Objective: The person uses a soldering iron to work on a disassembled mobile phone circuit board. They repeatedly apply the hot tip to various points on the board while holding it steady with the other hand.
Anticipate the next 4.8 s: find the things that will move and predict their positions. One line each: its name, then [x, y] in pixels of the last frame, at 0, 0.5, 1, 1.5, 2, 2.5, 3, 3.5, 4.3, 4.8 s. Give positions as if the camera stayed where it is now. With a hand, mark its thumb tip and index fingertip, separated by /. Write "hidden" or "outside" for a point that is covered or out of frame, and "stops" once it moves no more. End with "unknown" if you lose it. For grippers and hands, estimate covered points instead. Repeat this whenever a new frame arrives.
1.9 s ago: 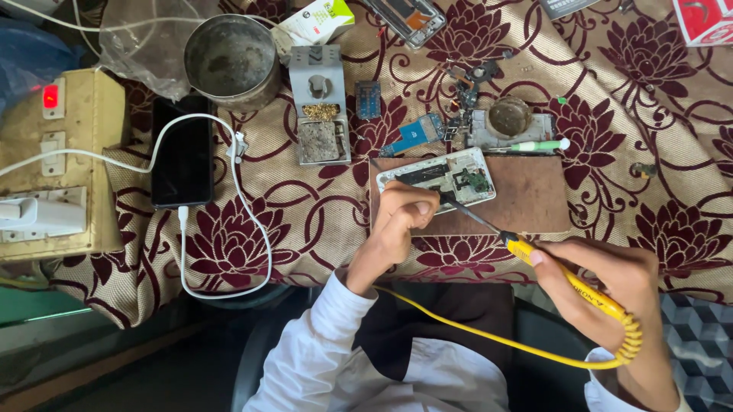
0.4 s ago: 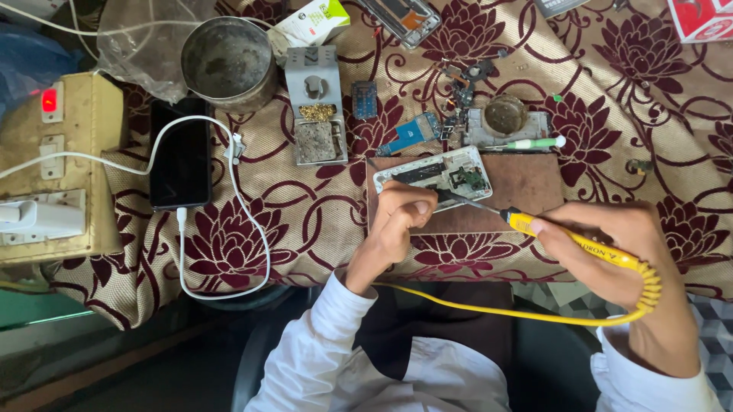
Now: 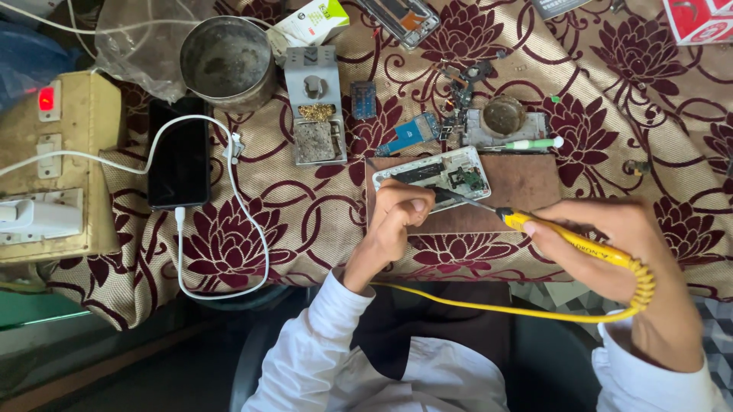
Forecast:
yellow soldering iron: [545, 230] [550, 188] [541, 177] [544, 184] [558, 190] [557, 189] [559, 191] stops
right hand: [533, 235]/[530, 224] [542, 203]/[531, 189] [538, 176]/[543, 184] [541, 185]/[545, 193] [564, 185]/[562, 197] [561, 182]/[559, 195] [564, 183]/[559, 193] [564, 186]/[558, 192] [569, 186]/[563, 192] [570, 184]/[564, 190]

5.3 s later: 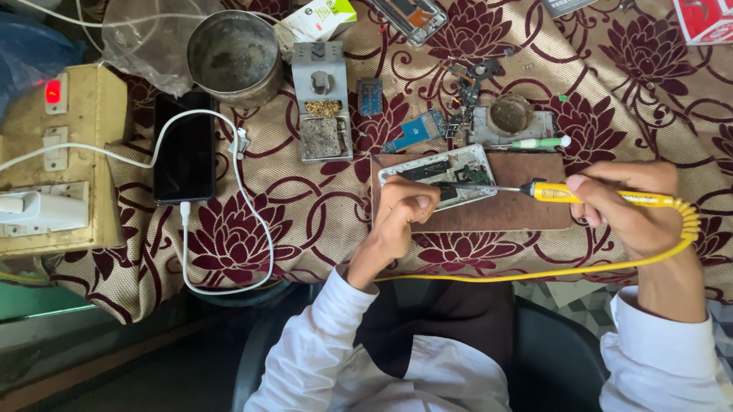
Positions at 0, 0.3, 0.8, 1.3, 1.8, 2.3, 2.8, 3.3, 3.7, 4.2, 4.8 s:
yellow soldering iron: [569, 193] [568, 193] [566, 197] [573, 196] [568, 198] [562, 206] [560, 208] [560, 210] [562, 204] [560, 209] [557, 210]
right hand: [577, 187]/[571, 192] [576, 184]/[567, 196] [573, 193]/[564, 193] [584, 190]/[573, 187] [575, 192]/[567, 195] [565, 208]/[561, 194] [560, 210]/[558, 199] [558, 216]/[553, 197] [566, 198]/[565, 213] [556, 221]/[552, 196] [557, 213]/[554, 201]

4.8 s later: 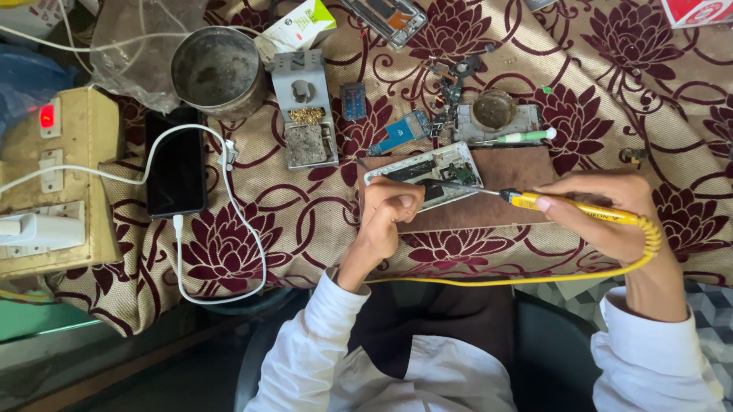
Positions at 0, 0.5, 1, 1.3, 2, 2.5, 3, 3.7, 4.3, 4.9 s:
yellow soldering iron: [546, 205] [550, 214] [523, 242] [501, 258] [486, 238] [478, 219] [504, 251] [516, 260] [515, 268] [507, 262]
right hand: [546, 208]/[543, 196] [555, 211]/[549, 200] [516, 240]/[516, 227] [492, 259]/[495, 246] [473, 235]/[486, 240] [453, 228]/[465, 223] [488, 248]/[494, 239] [508, 248]/[515, 242] [508, 257]/[514, 250] [499, 253]/[504, 252]

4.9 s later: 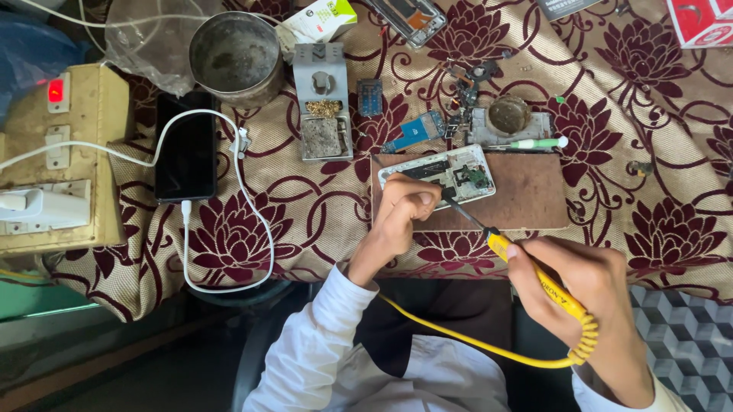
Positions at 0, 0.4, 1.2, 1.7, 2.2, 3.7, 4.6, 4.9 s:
yellow soldering iron: [522, 264] [531, 237] [551, 241] [519, 278] [553, 248] [549, 188] [551, 235] [543, 247]
white disassembled phone with circuit board: [438, 179] [437, 179] [435, 179] [437, 177] [436, 179] [437, 179] [440, 194] [438, 198]
left hand: [421, 199]/[408, 208] [421, 200]/[409, 210] [417, 199]/[407, 213] [417, 198]/[407, 210] [419, 198]/[407, 210] [417, 195]/[405, 209] [408, 196]/[397, 217] [408, 197]/[394, 215]
right hand: [514, 255]/[519, 254] [510, 236]/[523, 236] [538, 249]/[538, 225] [514, 282]/[509, 257] [557, 240]/[552, 233] [534, 196]/[532, 191] [538, 234]/[544, 242] [531, 246]/[537, 250]

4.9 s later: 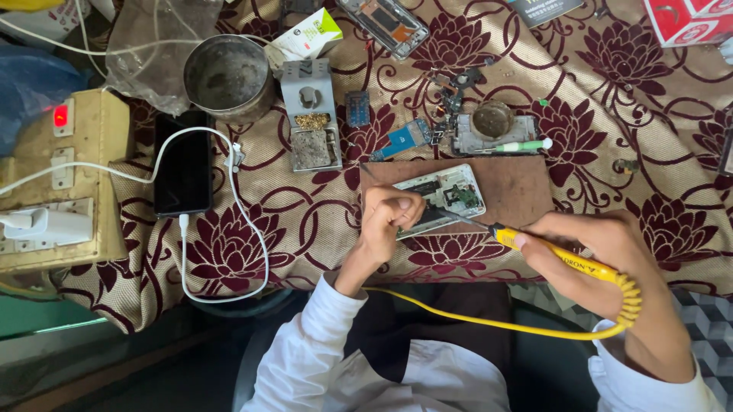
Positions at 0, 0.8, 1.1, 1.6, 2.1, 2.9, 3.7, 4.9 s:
yellow soldering iron: [533, 246] [526, 250] [529, 250] [536, 230] [533, 217] [526, 211] [525, 215] [524, 221]
right hand: [520, 245]/[527, 249] [519, 248]/[520, 239] [522, 248]/[523, 237] [529, 245]/[523, 215] [527, 223]/[529, 199] [527, 205]/[528, 196] [522, 208]/[527, 209] [524, 213]/[525, 209]

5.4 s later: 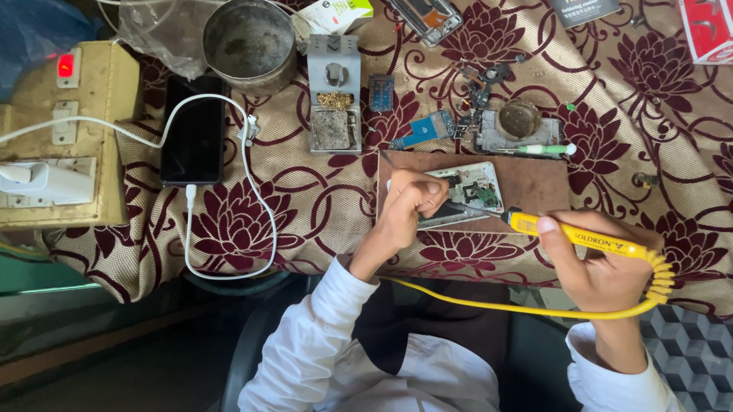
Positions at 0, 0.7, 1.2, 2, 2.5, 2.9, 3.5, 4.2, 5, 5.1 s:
yellow soldering iron: [547, 230] [547, 239] [552, 226] [549, 231] [543, 246] [543, 243] [541, 254] [537, 258] stops
right hand: [548, 220]/[547, 220] [537, 235]/[538, 220] [552, 219]/[551, 218] [545, 222]/[547, 220] [536, 234]/[543, 239] [537, 232]/[542, 238] [533, 244]/[540, 242] [527, 248]/[534, 245] stops

